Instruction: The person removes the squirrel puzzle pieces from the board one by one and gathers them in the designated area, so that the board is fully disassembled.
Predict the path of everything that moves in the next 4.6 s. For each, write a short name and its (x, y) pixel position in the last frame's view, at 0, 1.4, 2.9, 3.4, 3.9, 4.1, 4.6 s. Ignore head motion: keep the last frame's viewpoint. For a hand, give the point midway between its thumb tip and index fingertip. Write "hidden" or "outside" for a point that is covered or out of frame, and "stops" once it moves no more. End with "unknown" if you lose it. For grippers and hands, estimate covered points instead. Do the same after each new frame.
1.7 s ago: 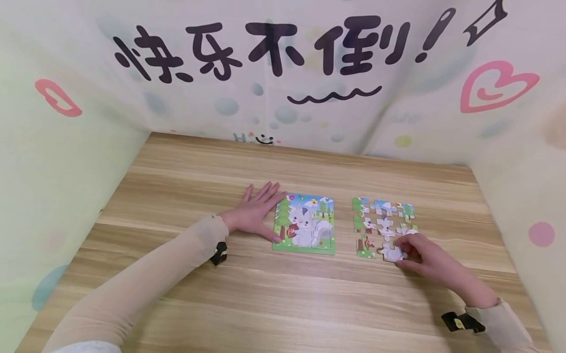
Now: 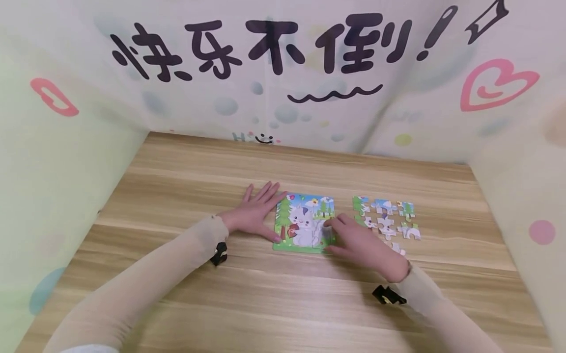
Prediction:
corner puzzle piece with squirrel tail and grass: (323, 240) (324, 239) (402, 250) (418, 256) stops
right hand: (325, 239) (319, 240) (399, 249) (417, 257) stops

